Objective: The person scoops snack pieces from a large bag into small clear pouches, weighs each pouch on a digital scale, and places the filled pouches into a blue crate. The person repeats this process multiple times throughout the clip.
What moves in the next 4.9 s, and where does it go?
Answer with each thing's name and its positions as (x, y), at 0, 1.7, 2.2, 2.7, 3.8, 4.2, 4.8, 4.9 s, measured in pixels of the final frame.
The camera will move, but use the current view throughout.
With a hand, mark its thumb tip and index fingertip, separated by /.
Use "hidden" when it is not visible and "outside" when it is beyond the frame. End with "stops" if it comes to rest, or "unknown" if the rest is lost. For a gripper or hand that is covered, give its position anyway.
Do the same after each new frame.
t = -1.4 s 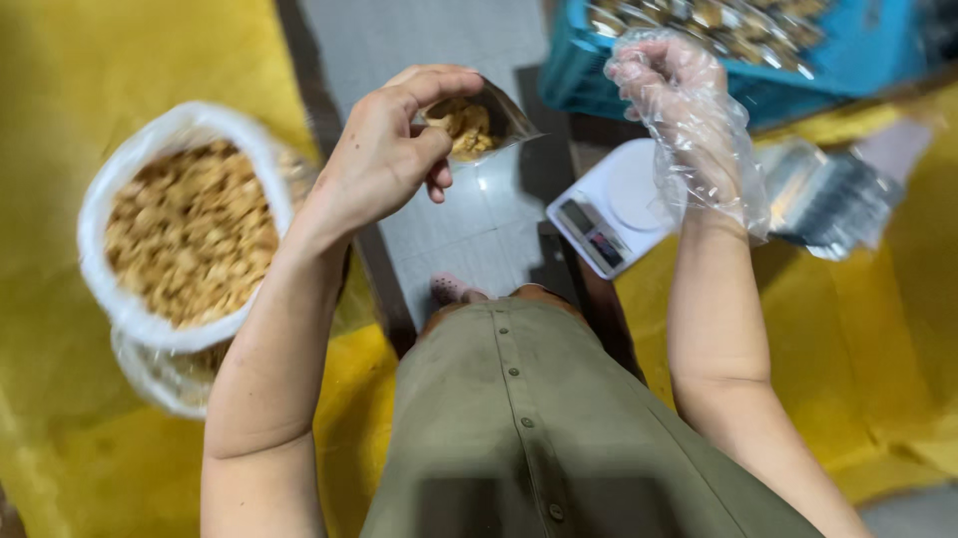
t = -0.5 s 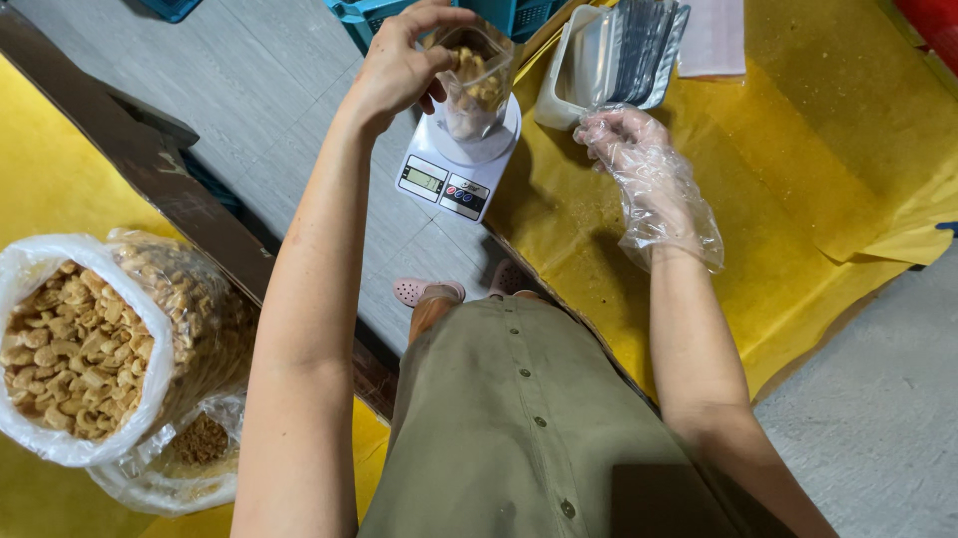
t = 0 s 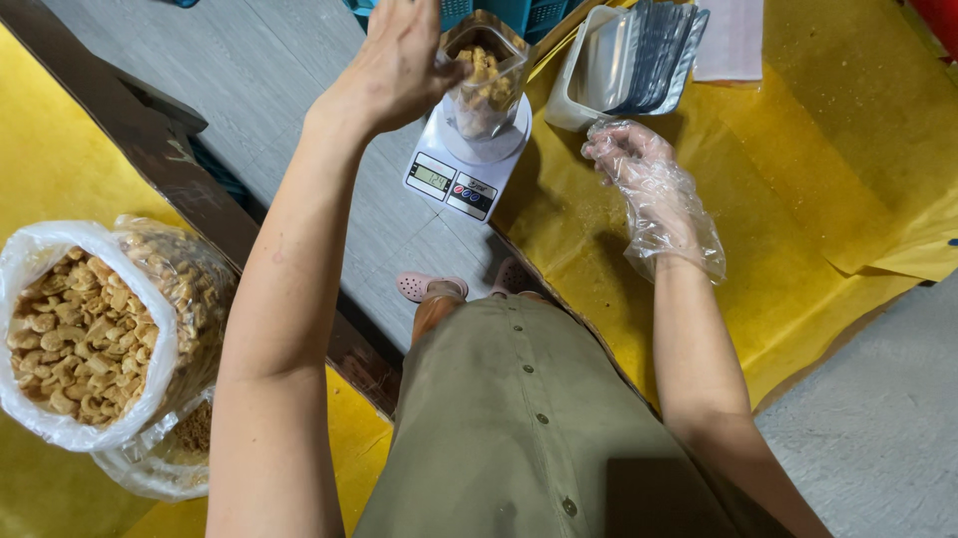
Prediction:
clear snack pouch with silver back: (484, 87) (414, 325) (406, 330) (404, 343) (360, 318) (319, 43) outside outside
left hand: (467, 67)/outside (403, 282)/(422, 237) (405, 269)/(423, 234) (403, 278)/(411, 238) (409, 184)/(408, 163) (384, 68)/(378, 79) outside outside
right hand: (595, 148)/(594, 143) (498, 207)/(475, 189) (476, 212)/(479, 196) (469, 223)/(477, 203) (450, 185)/(450, 165) (411, 72)/(413, 74) outside outside

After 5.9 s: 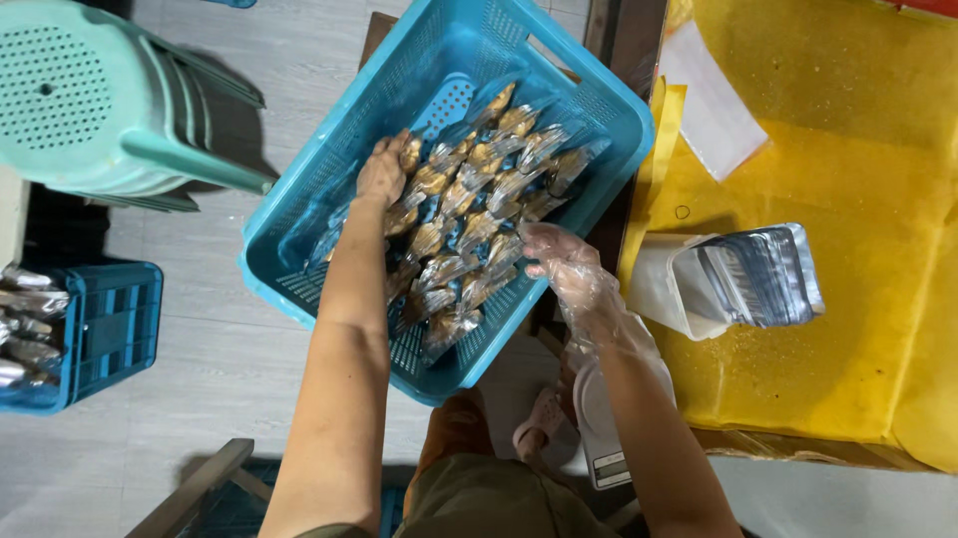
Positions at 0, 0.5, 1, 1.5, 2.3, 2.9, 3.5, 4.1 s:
clear snack pouch with silver back: (409, 154) (498, 116) (498, 116) hidden hidden hidden hidden hidden
clear snack pouch with silver back: hidden hidden (651, 188) (644, 186) outside outside outside outside
left hand: (394, 161)/(404, 125) (449, 112)/(440, 119) (674, 207)/(639, 174) (652, 196)/(635, 197) outside outside outside outside
right hand: (538, 245)/(530, 224) (649, 218)/(640, 210) (775, 187)/(769, 172) (726, 186)/(724, 163) outside outside outside outside

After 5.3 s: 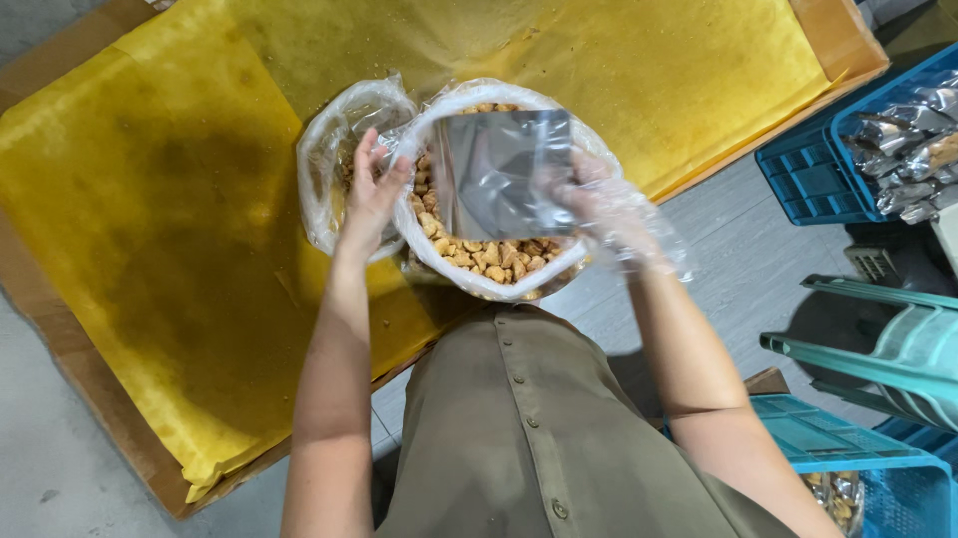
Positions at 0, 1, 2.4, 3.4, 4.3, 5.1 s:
left hand: (411, 168)/(386, 136) (446, 181)/(452, 169) (464, 189)/(459, 178) (457, 189)/(460, 180) (426, 192)/(427, 179) (433, 176)/(434, 190)
right hand: (537, 188)/(525, 145) (536, 194)/(524, 187) (523, 202)/(508, 178) (525, 196)/(515, 183) (591, 176)/(589, 166) (587, 194)/(574, 184)

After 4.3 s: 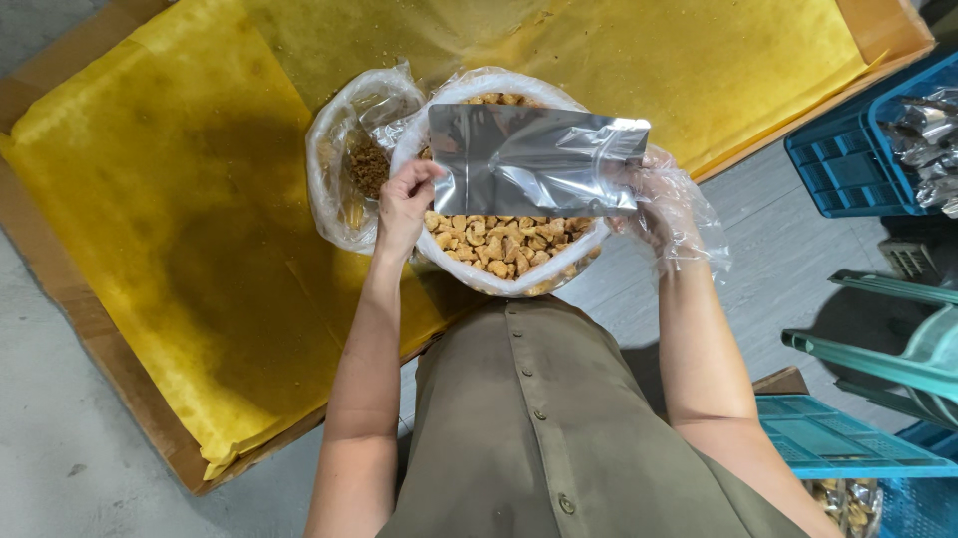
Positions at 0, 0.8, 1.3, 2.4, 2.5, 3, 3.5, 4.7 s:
clear snack pouch with silver back: (536, 160) (523, 174) (543, 165) (523, 132) (529, 100) (404, 119) (417, 115) (424, 140)
left hand: (436, 182)/(437, 169) (442, 166)/(444, 180) (454, 163)/(454, 170) (493, 135)/(502, 129) (484, 113)/(507, 96) (368, 146)/(387, 75) (380, 143)/(403, 77) (386, 165)/(416, 100)
right hand: (606, 166)/(603, 156) (600, 185)/(587, 175) (624, 163)/(622, 160) (515, 139)/(520, 120) (533, 92)/(538, 81) (462, 153)/(475, 107) (478, 179)/(492, 140) (517, 207)/(492, 170)

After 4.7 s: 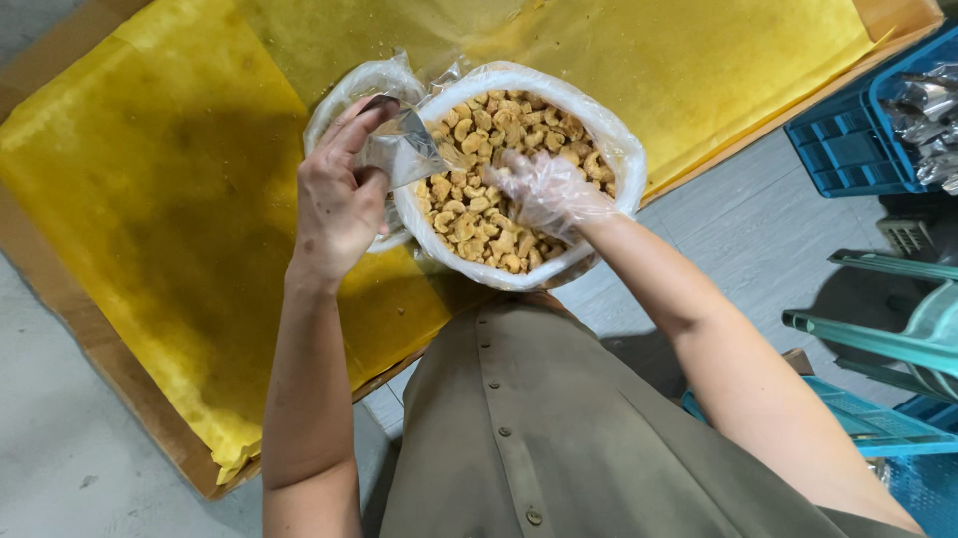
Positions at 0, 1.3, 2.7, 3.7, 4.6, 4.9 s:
clear snack pouch with silver back: (404, 149) (540, 160) (479, 131) (446, 139) (527, 137) (538, 151)
handful of golden snack pieces: hidden (570, 100) (465, 140) (440, 144) hidden hidden
handful of golden snack pieces: hidden hidden hidden hidden (540, 116) (539, 145)
left hand: (367, 176)/(394, 108) (542, 170)/(521, 110) (451, 150)/(460, 89) (421, 170)/(428, 95) (524, 162)/(509, 94) (509, 150)/(516, 100)
right hand: (507, 208)/(482, 171) (622, 60)/(608, 32) (523, 197)/(521, 155) (523, 196)/(526, 167) (596, 61)/(585, 46) (588, 63)/(562, 57)

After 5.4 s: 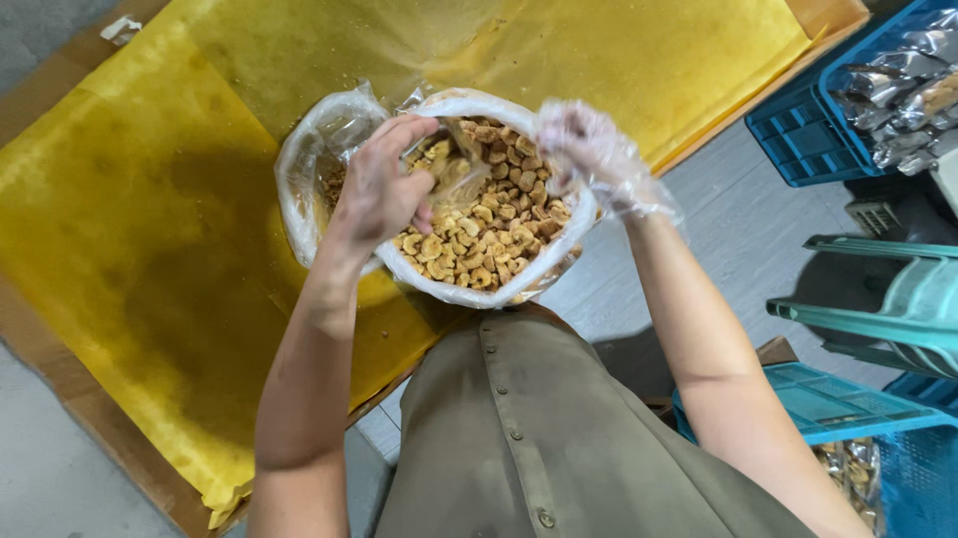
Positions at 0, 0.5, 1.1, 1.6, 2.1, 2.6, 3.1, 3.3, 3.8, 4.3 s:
clear snack pouch with silver back: (449, 167) (432, 163) (430, 167) (477, 169) (474, 181) (459, 176) (433, 177) (457, 183) (473, 180) (453, 178)
handful of golden snack pieces: (445, 164) (423, 163) (422, 168) (469, 168) hidden hidden hidden hidden hidden hidden
handful of golden snack pieces: hidden hidden hidden (555, 108) (489, 127) (459, 161) (427, 174) (451, 181) (469, 173) (449, 174)
left hand: (421, 182)/(437, 125) (405, 180)/(418, 123) (400, 193)/(420, 121) (452, 193)/(462, 133) (465, 169)/(468, 126) (426, 189)/(442, 136) (408, 204)/(429, 141) (429, 213)/(455, 150) (438, 190)/(461, 141) (421, 185)/(440, 140)
right hand: (536, 129)/(539, 130) (489, 253)/(481, 210) (504, 233)/(484, 220) (543, 89)/(539, 79) (453, 148)/(455, 86) (534, 149)/(526, 129) (489, 204)/(472, 193) (516, 193)/(507, 186) (513, 138)/(507, 94) (525, 152)/(518, 139)

